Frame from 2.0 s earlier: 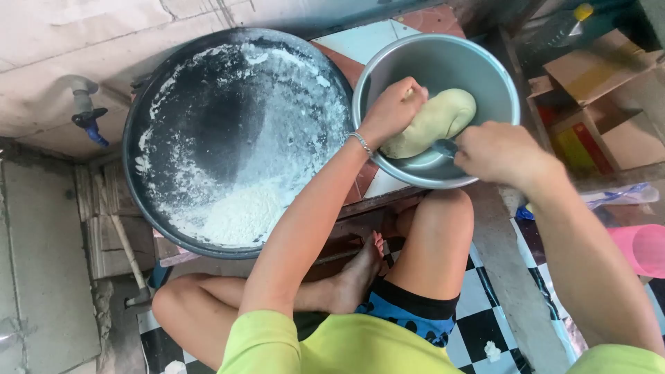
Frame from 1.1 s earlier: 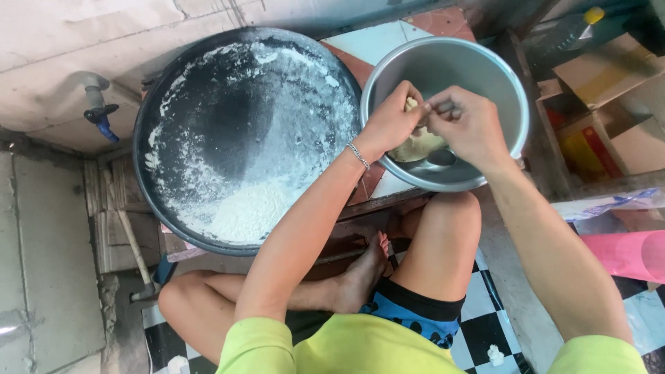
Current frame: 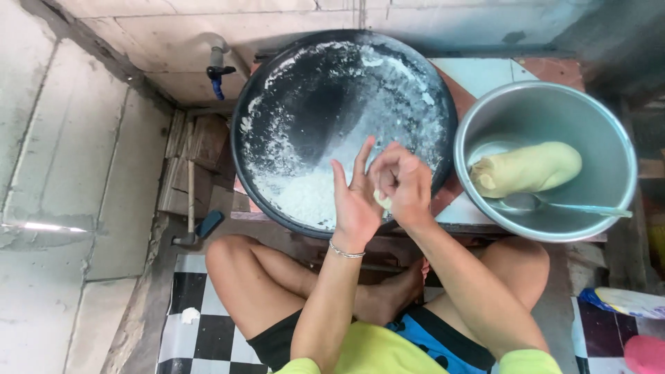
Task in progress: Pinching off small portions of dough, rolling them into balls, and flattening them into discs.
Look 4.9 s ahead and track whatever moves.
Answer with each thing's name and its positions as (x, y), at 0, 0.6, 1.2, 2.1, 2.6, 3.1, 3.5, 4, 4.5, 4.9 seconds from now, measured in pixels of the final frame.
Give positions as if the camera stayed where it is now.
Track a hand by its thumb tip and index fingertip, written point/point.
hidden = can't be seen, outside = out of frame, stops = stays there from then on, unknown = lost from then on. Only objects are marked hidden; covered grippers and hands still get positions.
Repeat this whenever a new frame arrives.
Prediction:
small piece of dough: (382, 198) (372, 215) (380, 215) (364, 216) (374, 213) (377, 221) (374, 232) (365, 228) (374, 228) (381, 229)
left hand: (330, 162)/(371, 137) (318, 186)/(354, 151) (335, 180)/(369, 155) (311, 199)/(358, 183) (329, 191)/(375, 173) (335, 191)/(370, 164) (310, 199)/(353, 175) (306, 201)/(351, 183) (334, 195)/(362, 194) (335, 192)/(376, 167)
right hand: (419, 159)/(371, 173) (436, 172)/(377, 203) (412, 175)/(366, 181) (378, 203)/(362, 192) (385, 171)/(381, 147) (363, 175)/(370, 160) (369, 216)/(356, 216) (387, 233)/(340, 208) (370, 212)/(348, 197) (384, 212)/(369, 188)

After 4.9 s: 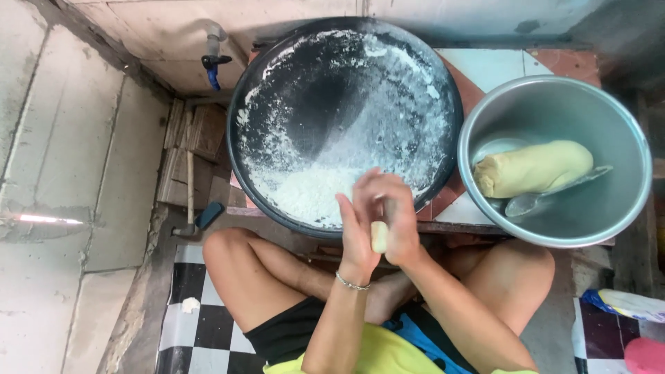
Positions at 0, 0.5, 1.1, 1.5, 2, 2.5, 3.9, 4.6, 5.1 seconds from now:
small piece of dough: (379, 237) (381, 241) (381, 246) (379, 242) (374, 238) (387, 238) (388, 236) (387, 235) (387, 248)
left hand: (332, 198)/(375, 171) (316, 196)/(362, 172) (320, 198)/(367, 174) (322, 200)/(375, 195) (330, 194)/(369, 172) (342, 179)/(382, 167) (346, 193)/(389, 168) (341, 202)/(387, 177) (317, 206)/(362, 175)
right hand: (382, 221)/(366, 195) (390, 216)/(366, 232) (383, 237)/(369, 236) (407, 211)/(367, 186) (354, 218)/(360, 185) (452, 216)/(376, 221) (399, 201)/(371, 199) (420, 216)/(381, 208) (432, 227)/(368, 229)

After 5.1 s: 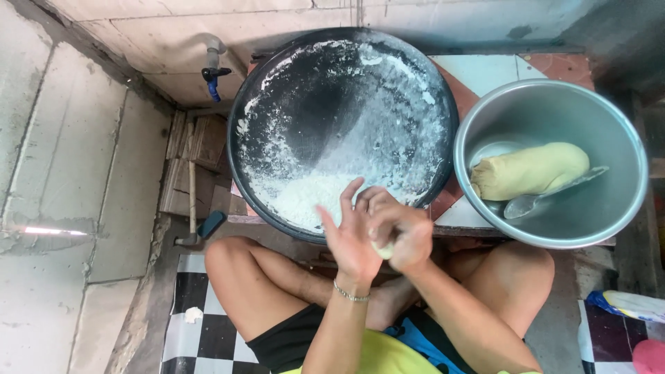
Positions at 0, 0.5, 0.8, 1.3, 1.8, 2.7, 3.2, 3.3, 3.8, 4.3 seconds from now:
small piece of dough: (383, 250) (377, 241) (386, 239) (397, 255) (384, 253) (376, 248) (375, 248) (383, 236) (346, 201) (368, 194)
left hand: (315, 210)/(360, 179) (311, 227)/(335, 198) (329, 210)/(378, 183) (336, 204)/(384, 183) (313, 214)/(359, 190) (335, 197)/(377, 189) (321, 200)/(376, 180) (344, 193)/(394, 178) (318, 192)/(344, 190) (370, 198)/(365, 178)
right hand: (425, 229)/(365, 232) (413, 251)/(351, 217) (371, 215)/(378, 219) (392, 243)/(395, 249) (415, 271)/(353, 236) (377, 214)/(353, 205) (403, 250)/(363, 240) (409, 222)/(370, 224) (352, 219)/(348, 184) (363, 213)/(360, 175)

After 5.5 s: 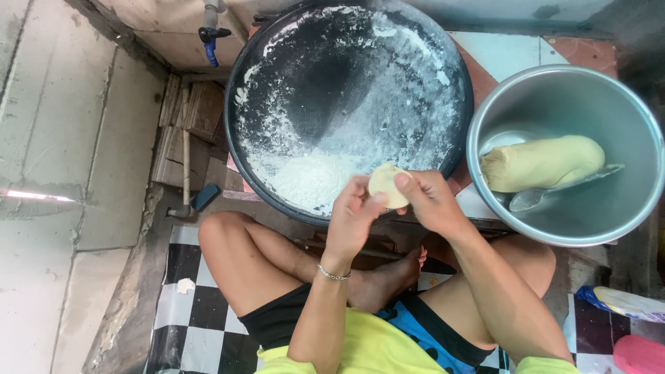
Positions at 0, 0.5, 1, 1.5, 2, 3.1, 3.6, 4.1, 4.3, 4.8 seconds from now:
small piece of dough: (389, 187) (384, 201) (389, 201) (391, 197) (382, 187) (376, 192) (381, 185) (391, 184) (385, 181) (388, 186)
left hand: (385, 193)/(384, 184) (385, 192)/(389, 193) (392, 195)/(390, 190) (379, 185)/(386, 198) (379, 187)/(377, 183) (359, 184)/(362, 178) (381, 189)/(375, 175) (380, 192)/(392, 178) (392, 193)/(383, 170) (387, 187)/(394, 190)
right hand: (399, 175)/(397, 205) (398, 168)/(403, 204) (392, 178)/(381, 200) (398, 164)/(396, 201) (381, 183)/(383, 180) (383, 197)/(380, 182) (392, 177)/(384, 165) (391, 177)/(382, 176) (388, 187)/(382, 169) (407, 164)/(384, 170)

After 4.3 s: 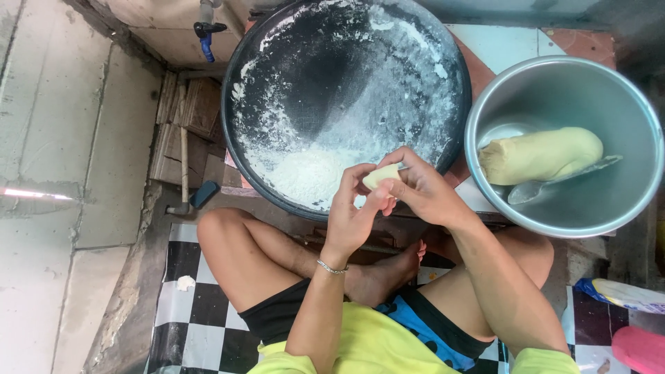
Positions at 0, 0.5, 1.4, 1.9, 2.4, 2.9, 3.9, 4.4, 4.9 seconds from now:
small piece of dough: (382, 177) (385, 182) (389, 189) (385, 181) (382, 183) (374, 181) (376, 186) (383, 179) (385, 176)
left hand: (389, 188)/(380, 166) (384, 183)/(391, 185) (397, 192)/(396, 191) (397, 190)/(387, 180) (381, 184)/(381, 172) (370, 182)/(371, 177) (376, 187)/(377, 181) (390, 186)/(385, 170) (387, 193)/(373, 156)
right hand: (385, 183)/(378, 165) (403, 159)/(381, 165) (389, 168)/(392, 183) (387, 170)/(388, 173) (402, 160)/(375, 164) (385, 179)/(371, 162) (394, 171)/(382, 201) (390, 170)/(384, 164) (385, 171)/(376, 159)

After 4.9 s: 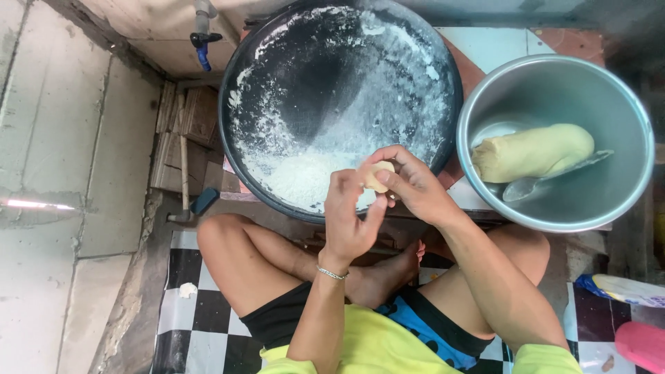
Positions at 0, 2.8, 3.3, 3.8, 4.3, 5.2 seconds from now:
small piece of dough: (379, 177) (341, 189) (356, 197) (374, 188) (380, 189) (382, 194)
left hand: (382, 193)/(367, 157) (325, 174)/(337, 172) (336, 179)/(352, 185) (365, 178)/(378, 192) (377, 186)/(374, 175) (387, 193)/(391, 177)
right hand: (380, 172)/(371, 160) (617, 278)/(615, 219) (360, 208)/(367, 231) (382, 181)/(385, 213) (391, 178)/(390, 209) (387, 174)/(387, 203)

